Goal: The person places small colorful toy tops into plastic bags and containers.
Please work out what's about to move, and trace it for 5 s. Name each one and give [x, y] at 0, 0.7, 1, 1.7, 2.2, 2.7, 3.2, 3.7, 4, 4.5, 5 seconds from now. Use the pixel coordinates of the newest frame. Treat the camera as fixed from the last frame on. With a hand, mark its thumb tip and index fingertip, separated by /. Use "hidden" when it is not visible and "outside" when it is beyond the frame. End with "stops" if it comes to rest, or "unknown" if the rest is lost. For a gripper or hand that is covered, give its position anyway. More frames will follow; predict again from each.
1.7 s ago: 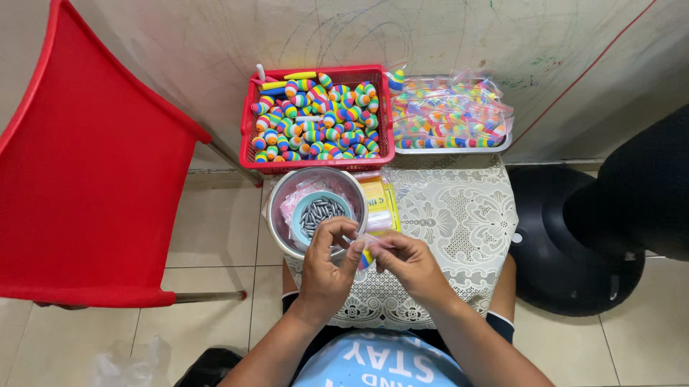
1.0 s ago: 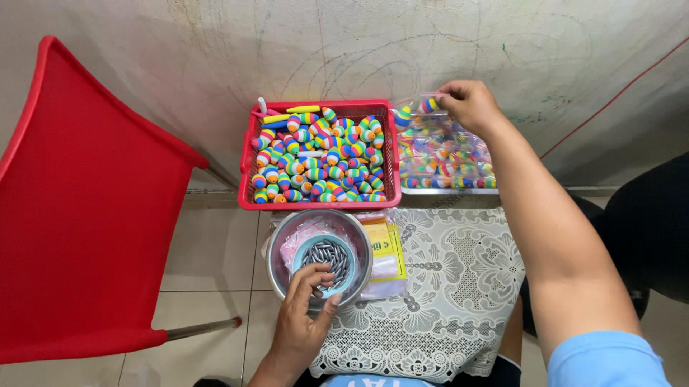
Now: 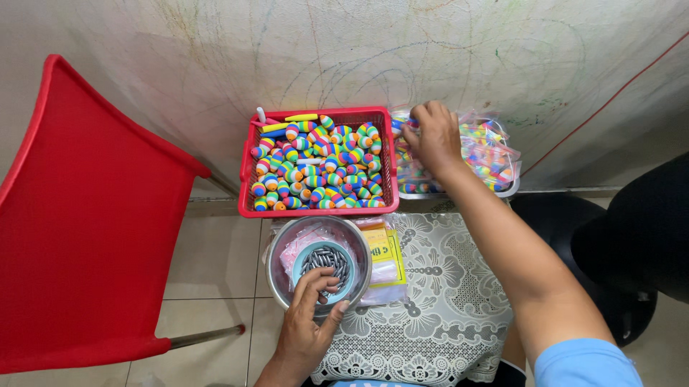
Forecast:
bagged rainbow-striped top: [410, 126] hidden hidden [418, 124] [418, 119] [421, 115] [427, 110] [420, 121] [439, 109] [446, 117] [416, 131]
bagged rainbow-striped top: [396, 127] [396, 127] [396, 127] [396, 127] [396, 127] [396, 127] [405, 122] [407, 116] [409, 115] [407, 102] [405, 87]
left hand: [342, 304]/[338, 282] [341, 308]/[336, 285] [341, 310]/[336, 287] [342, 311]/[338, 289] [345, 311]/[340, 292] [395, 140]/[386, 127] [403, 116]/[401, 112] [402, 110]/[401, 109] [402, 111]/[402, 111] [405, 117]/[408, 114] [399, 91]/[393, 88]
right hand: [403, 129]/[414, 121] [395, 132]/[401, 121] [398, 136]/[402, 123] [434, 111]/[449, 105] [413, 120]/[425, 110] [410, 124]/[427, 117] [441, 101]/[441, 102] [402, 134]/[414, 105] [430, 115]/[434, 92] [451, 108]/[444, 104] [417, 115]/[421, 127]

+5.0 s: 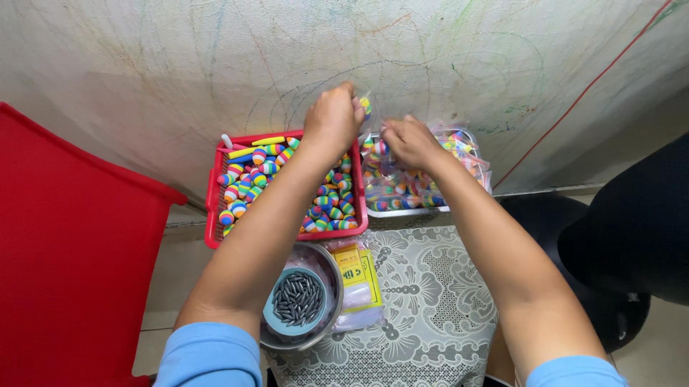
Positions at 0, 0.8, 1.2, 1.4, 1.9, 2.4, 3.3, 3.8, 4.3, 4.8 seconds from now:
bagged rainbow-striped top: [364, 105] [376, 142] [376, 139] [375, 142] [374, 143] [373, 143] [371, 144] stops
left hand: [358, 110]/[352, 107] [369, 137]/[366, 131] [368, 134]/[365, 125] [366, 135]/[363, 128] [364, 133]/[366, 133] [362, 135]/[365, 134] [360, 133]/[366, 132] [362, 136]/[364, 128] [315, 222]/[312, 197] [229, 349]/[225, 325]
right hand: [382, 131]/[388, 142] [393, 129]/[395, 139] [395, 131]/[390, 121] [389, 136]/[387, 131] [388, 134]/[384, 132] [383, 140]/[379, 135] [391, 132]/[397, 136] [389, 132]/[389, 119] [412, 145]/[407, 135] [397, 150]/[392, 136]

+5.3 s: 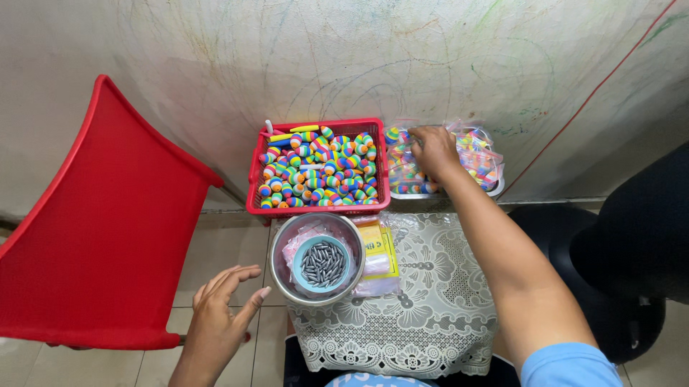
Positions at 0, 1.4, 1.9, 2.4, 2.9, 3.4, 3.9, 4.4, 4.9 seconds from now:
small clear zip bag: hidden hidden hidden [322, 243] [377, 288] [385, 289] [380, 287] [375, 296] [368, 302]
left hand: [265, 293]/[261, 275] [308, 229]/[305, 220] [307, 218]/[303, 217] [302, 226]/[309, 220] [376, 296]/[372, 267] [365, 292]/[366, 289] [364, 286]/[360, 274] [356, 287]/[366, 286] [347, 297]/[353, 294]
right hand: [415, 145]/[408, 132] [422, 310]/[419, 297] [421, 309]/[419, 298] [430, 307]/[426, 296] [386, 277]/[379, 281] [409, 267]/[401, 273] [404, 277]/[395, 282] [393, 290]/[388, 289] [387, 297]/[384, 291]

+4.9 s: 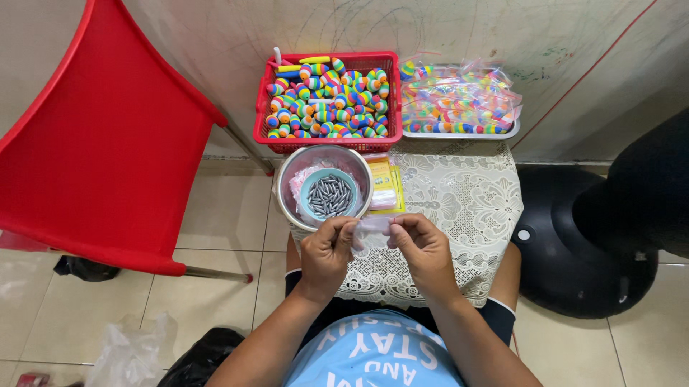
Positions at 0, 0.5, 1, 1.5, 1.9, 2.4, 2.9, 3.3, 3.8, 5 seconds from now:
small clear zip bag: [372, 231] [372, 232] [376, 244] [402, 250] [394, 243] [390, 242] [391, 234] [382, 233] [380, 234] [365, 245]
left hand: [352, 223]/[359, 222] [343, 228]/[348, 219] [383, 294]/[372, 209] [410, 272]/[414, 232] [405, 257]/[401, 220] [376, 244]/[372, 249] [382, 248]/[376, 246] [367, 237]/[364, 237] [379, 263]/[367, 227] [377, 255]/[370, 229]
right hand: [391, 228]/[389, 223] [401, 226]/[398, 228] [390, 231]/[405, 240] [425, 228]/[408, 245] [397, 255]/[428, 222] [410, 243]/[413, 236] [421, 243]/[442, 232] [408, 243]/[406, 237] [399, 248]/[396, 240] [386, 245]/[379, 242]

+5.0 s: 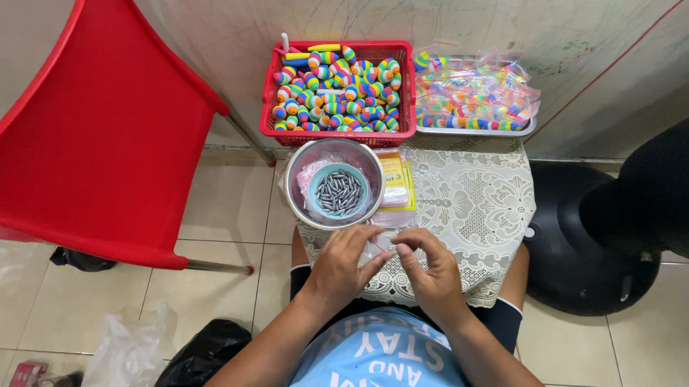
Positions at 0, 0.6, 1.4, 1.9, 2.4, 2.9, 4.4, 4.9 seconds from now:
small clear zip bag: [378, 246] [309, 226] [310, 218] [310, 214] [347, 191] [362, 208] [380, 215] [386, 230]
rainbow-striped toy top: hidden hidden hidden [341, 59] [396, 156] [417, 192] [366, 219] [381, 239]
left hand: [390, 257]/[383, 230] [319, 227]/[321, 213] [313, 221]/[324, 212] [320, 217]/[323, 202] [361, 207]/[344, 177] [384, 222]/[365, 184] [377, 225]/[371, 210] [390, 225]/[390, 214]
right hand: [400, 247]/[393, 243] [418, 167]/[411, 167] [299, 71]/[305, 62] [338, 66]/[338, 53] [404, 164]/[402, 140] [428, 198]/[429, 178] [387, 232]/[383, 225] [390, 239]/[386, 232]

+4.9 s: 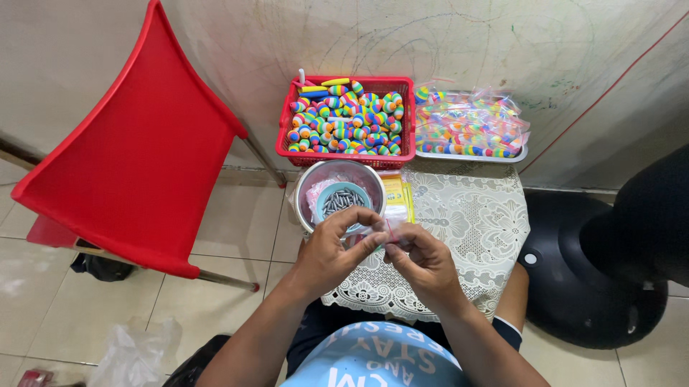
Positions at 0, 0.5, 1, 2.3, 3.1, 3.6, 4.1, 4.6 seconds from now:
small clear zip bag: [383, 239] [390, 242] [385, 243] [379, 246] [406, 244] [452, 155] [458, 96] [452, 100]
rainbow-striped toy top: [379, 246] [387, 251] [382, 252] [372, 250] [423, 187] [446, 157] [455, 97] [449, 103]
left hand: [386, 232]/[387, 223] [392, 244]/[394, 238] [387, 236]/[391, 232] [374, 232]/[372, 232] [408, 238]/[404, 235] [414, 214]/[406, 196] [399, 213]/[395, 199] [398, 216]/[395, 201]
right hand: [388, 248]/[385, 242] [398, 239]/[399, 224] [390, 240]/[389, 237] [391, 256]/[390, 256] [401, 255]/[396, 245] [461, 154]/[458, 152] [460, 91]/[461, 98] [455, 99]/[459, 101]

